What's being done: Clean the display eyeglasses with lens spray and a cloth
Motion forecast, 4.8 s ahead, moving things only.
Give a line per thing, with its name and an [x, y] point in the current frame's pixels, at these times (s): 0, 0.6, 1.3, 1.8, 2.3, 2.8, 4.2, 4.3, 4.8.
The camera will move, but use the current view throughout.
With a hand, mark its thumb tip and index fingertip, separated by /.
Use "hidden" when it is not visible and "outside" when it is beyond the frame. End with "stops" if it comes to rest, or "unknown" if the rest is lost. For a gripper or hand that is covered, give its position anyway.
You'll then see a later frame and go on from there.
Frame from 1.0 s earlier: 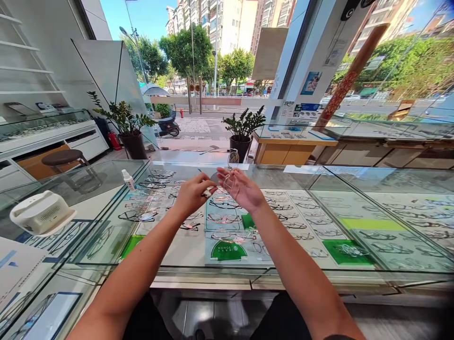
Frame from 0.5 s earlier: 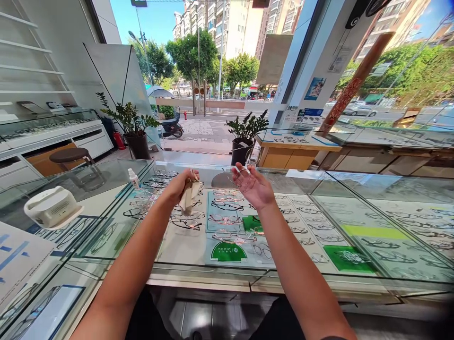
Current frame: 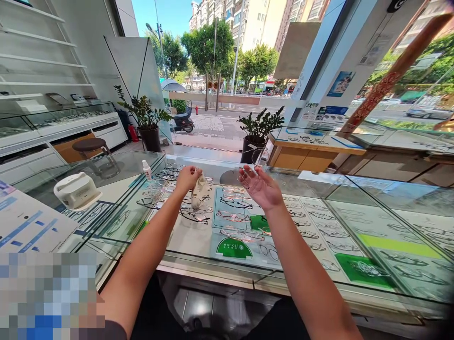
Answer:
thin metal-framed eyeglasses: [254, 170] [247, 172] [252, 166] [250, 167] [245, 168] [230, 173] [238, 169] stops
small lens spray bottle: [147, 170] [146, 163] [145, 155] [209, 182] [211, 177] [211, 177] [147, 163] [145, 165] [146, 168]
left hand: [201, 171]/[198, 174] [165, 162]/[153, 159] [161, 157]/[150, 149] [218, 175]/[214, 176] [209, 160]/[214, 177] [217, 172]/[213, 183] [152, 166]/[150, 164] [151, 169]/[148, 166] [153, 172]/[147, 167]
right hand: [258, 168]/[257, 170] [254, 170]/[255, 172] [256, 169]/[257, 171] [254, 171]/[252, 173] [247, 174]/[247, 176] [226, 185]/[226, 186] [237, 178]/[240, 178] stops

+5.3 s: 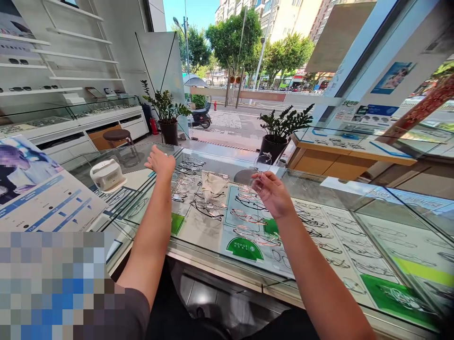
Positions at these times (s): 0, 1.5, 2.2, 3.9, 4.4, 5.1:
thin metal-framed eyeglasses: [262, 166] [262, 168] [262, 167] [259, 174] [259, 175] [255, 179]
beige cleaning cloth: [214, 183] [220, 184] [220, 177] hidden [258, 200] [252, 196]
left hand: [169, 159]/[158, 148] [203, 173]/[209, 171] [205, 162]/[203, 164] unknown
right hand: [261, 176]/[263, 178] [262, 176]/[263, 178] [264, 175]/[265, 177] [259, 178]/[258, 181] [260, 177]/[258, 180] [241, 192]/[243, 193]

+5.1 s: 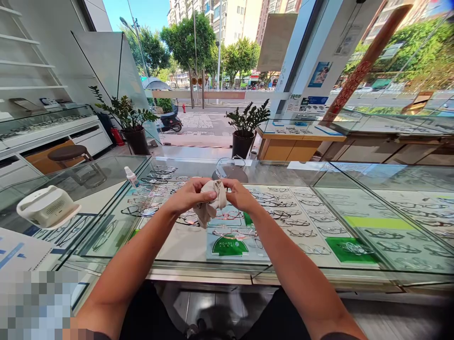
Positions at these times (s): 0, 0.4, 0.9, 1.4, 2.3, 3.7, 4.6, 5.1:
thin metal-framed eyeglasses: [222, 178] [226, 194] [228, 201] [217, 173] [213, 169] stops
beige cleaning cloth: [211, 200] [214, 209] [216, 214] [208, 198] [208, 196] [213, 195] [210, 195] [208, 195]
left hand: [218, 195]/[215, 196] [219, 210]/[215, 211] [219, 218]/[215, 217] [209, 186]/[215, 189] [212, 185]/[212, 183] [221, 187]/[216, 188] [218, 184]/[213, 187] [216, 186]/[209, 188]
right hand: [211, 194]/[214, 194] [213, 204]/[217, 199] [214, 209]/[217, 204] [209, 195]/[211, 195] [211, 191]/[216, 189] [209, 186]/[214, 188] [207, 193]/[210, 190] [210, 193]/[206, 193]

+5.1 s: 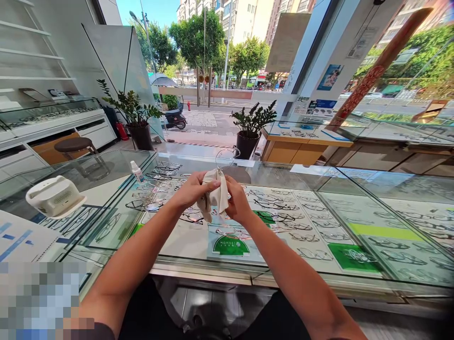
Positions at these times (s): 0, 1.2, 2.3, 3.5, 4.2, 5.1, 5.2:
thin metal-framed eyeglasses: [221, 168] [220, 167] [222, 169] [219, 174] [240, 164] [269, 161] [270, 160]
beige cleaning cloth: [214, 194] [213, 189] [210, 183] [216, 189] [193, 173] [195, 181] [194, 183]
left hand: [223, 185]/[215, 187] [222, 178]/[216, 185] [206, 160]/[215, 171] [225, 184]/[218, 177] [182, 149]/[185, 161] [199, 167]/[196, 173] [199, 169]/[195, 172]
right hand: [216, 191]/[211, 192] [225, 179]/[226, 181] [226, 179]/[225, 182] [219, 187]/[217, 189] [241, 170]/[240, 175] [281, 154]/[275, 159] [280, 154]/[275, 159]

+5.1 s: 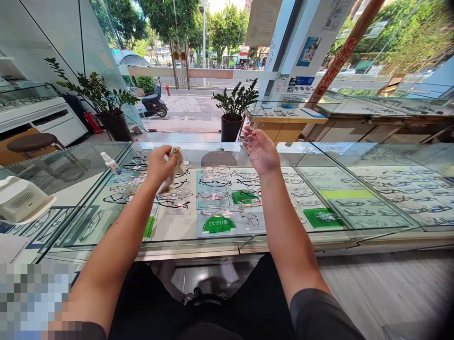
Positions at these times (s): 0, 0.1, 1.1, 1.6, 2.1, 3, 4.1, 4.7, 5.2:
thin metal-framed eyeglasses: [245, 139] [246, 138] [239, 142] [213, 162] [207, 163] [206, 105] [197, 87] stops
left hand: [178, 153]/[175, 159] [178, 155]/[174, 159] [176, 158]/[184, 154] [184, 160]/[188, 152] [206, 170]/[195, 152] [200, 119]/[171, 80] [190, 105]/[162, 78] [189, 104]/[163, 78] [189, 103]/[167, 79]
right hand: [255, 129]/[251, 136] [254, 130]/[251, 136] [244, 138]/[244, 144] [219, 160]/[221, 166] [213, 159]/[214, 170] [222, 122]/[229, 98] [221, 105]/[231, 66] [220, 104]/[229, 69] [221, 103]/[231, 64]

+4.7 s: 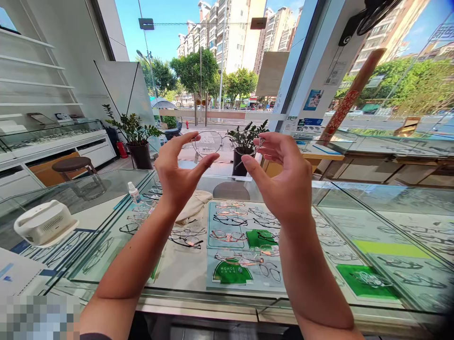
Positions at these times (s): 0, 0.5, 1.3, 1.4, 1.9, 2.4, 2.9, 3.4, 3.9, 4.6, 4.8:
left hand: [219, 155]/[199, 135] [218, 154]/[202, 136] [219, 155]/[205, 138] [220, 156]/[206, 138] [220, 155]/[204, 138] [221, 156]/[200, 139] [221, 155]/[201, 138] [219, 153]/[199, 134] [215, 152]/[198, 130] [213, 152]/[188, 132] [211, 152]/[186, 130]
right hand: [246, 157]/[254, 132] [247, 157]/[257, 129] [247, 158]/[257, 129] [248, 158]/[256, 130] [247, 159]/[256, 137] [244, 159]/[251, 146] [241, 159]/[250, 146] [243, 159]/[251, 140] [239, 158]/[244, 138] [243, 153]/[245, 136] [257, 145]/[248, 136]

